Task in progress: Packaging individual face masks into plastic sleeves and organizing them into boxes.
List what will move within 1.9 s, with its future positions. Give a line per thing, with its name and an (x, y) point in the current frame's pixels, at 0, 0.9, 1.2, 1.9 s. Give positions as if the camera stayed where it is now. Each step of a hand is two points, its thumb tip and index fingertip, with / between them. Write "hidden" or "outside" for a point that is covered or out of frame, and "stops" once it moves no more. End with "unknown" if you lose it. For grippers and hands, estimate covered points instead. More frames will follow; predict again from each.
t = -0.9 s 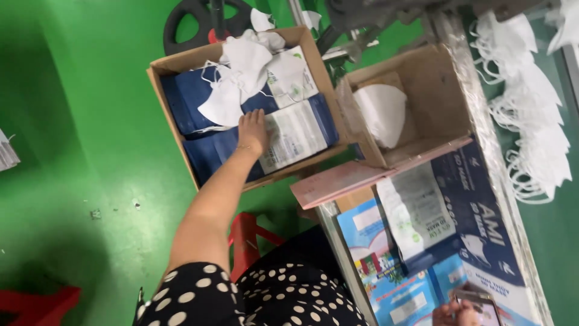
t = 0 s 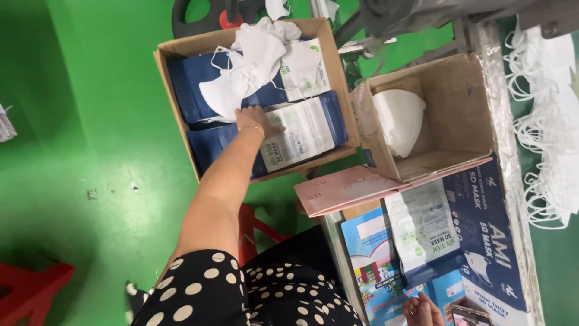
navy and white plastic mask sleeves: (270, 139) (267, 142) (273, 144) (252, 127)
left hand: (287, 130)/(258, 111) (278, 151)/(271, 126) (279, 172)/(291, 146) (247, 127)/(240, 127)
right hand: (427, 304)/(421, 294) (420, 311)/(414, 304) (422, 311)/(417, 303) (428, 309)/(424, 301)

